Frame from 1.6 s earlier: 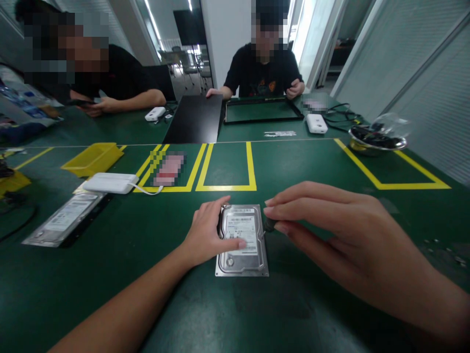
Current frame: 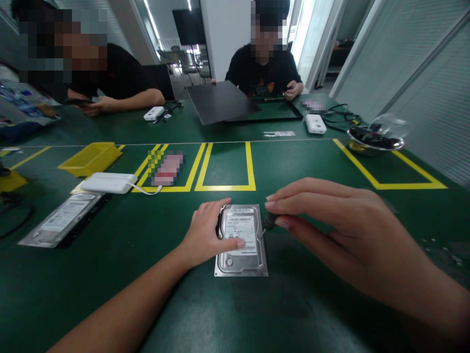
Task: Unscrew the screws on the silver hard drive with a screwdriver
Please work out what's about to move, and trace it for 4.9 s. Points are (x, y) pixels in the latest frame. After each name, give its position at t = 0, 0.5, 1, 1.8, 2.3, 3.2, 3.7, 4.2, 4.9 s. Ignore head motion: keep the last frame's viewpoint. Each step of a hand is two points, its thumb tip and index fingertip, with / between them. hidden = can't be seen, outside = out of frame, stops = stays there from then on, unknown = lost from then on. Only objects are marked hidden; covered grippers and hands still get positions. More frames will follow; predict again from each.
right hand: (285, 221)/(267, 218) (286, 217)/(267, 213) (285, 214)/(277, 213) (284, 216)/(273, 212) (288, 216)/(274, 217) (285, 219)/(276, 222) (289, 215)/(275, 213) (292, 212)/(278, 212) (287, 213)/(273, 207)

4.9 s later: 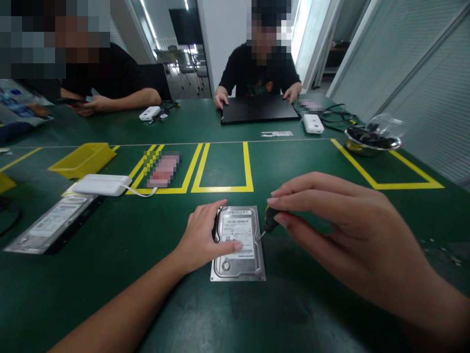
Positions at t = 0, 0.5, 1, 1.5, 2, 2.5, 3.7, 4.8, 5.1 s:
right hand: (285, 218)/(270, 212) (285, 218)/(270, 215) (289, 215)/(267, 208) (284, 217)/(270, 214) (294, 219)/(268, 219) (297, 221)/(265, 217) (284, 217)/(264, 209) (288, 220)/(259, 209) (286, 218)/(264, 214)

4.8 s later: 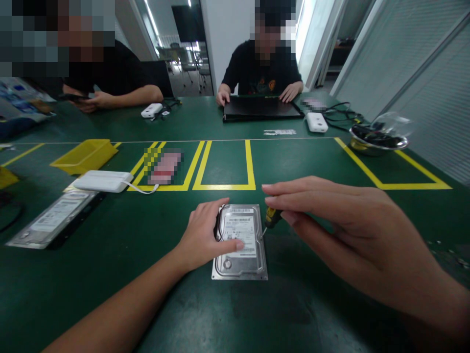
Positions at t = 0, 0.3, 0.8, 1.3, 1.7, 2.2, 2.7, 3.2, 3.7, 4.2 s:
right hand: (295, 218)/(265, 206) (292, 216)/(269, 211) (296, 217)/(273, 217) (293, 221)/(280, 221) (296, 221)/(279, 217) (298, 219)/(278, 217) (299, 217)/(277, 216) stops

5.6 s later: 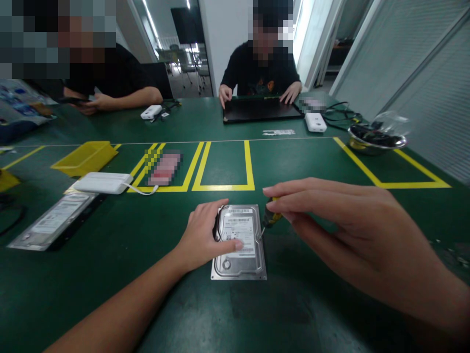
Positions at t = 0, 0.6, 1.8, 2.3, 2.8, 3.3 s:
black and yellow screwdriver: hidden hidden hidden (255, 231) (319, 207) (332, 209)
right hand: (294, 219)/(271, 215) (287, 217)/(266, 210) (283, 213)/(266, 202) (272, 216)/(262, 199) (336, 220)/(332, 201) (337, 221)/(339, 215)

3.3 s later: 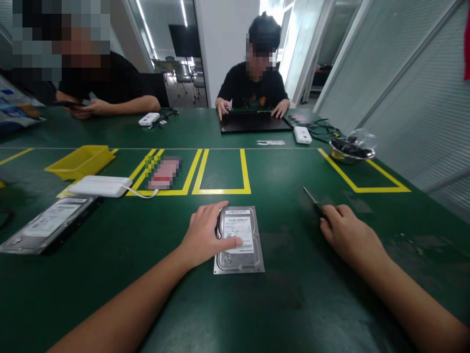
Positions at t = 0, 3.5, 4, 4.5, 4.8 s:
black and yellow screwdriver: (317, 207) (336, 210) stops

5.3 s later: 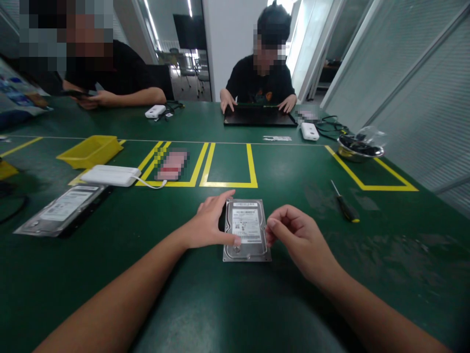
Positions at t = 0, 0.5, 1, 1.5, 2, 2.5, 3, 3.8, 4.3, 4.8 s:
left hand: (240, 242)/(236, 191) (244, 240)/(236, 191) (246, 240)/(235, 191) (247, 239)/(236, 192) (247, 239)/(235, 190) (247, 236)/(236, 194) (244, 224)/(237, 199) stops
right hand: (268, 218)/(271, 226) (271, 220)/(267, 224) (257, 268)/(245, 265) stops

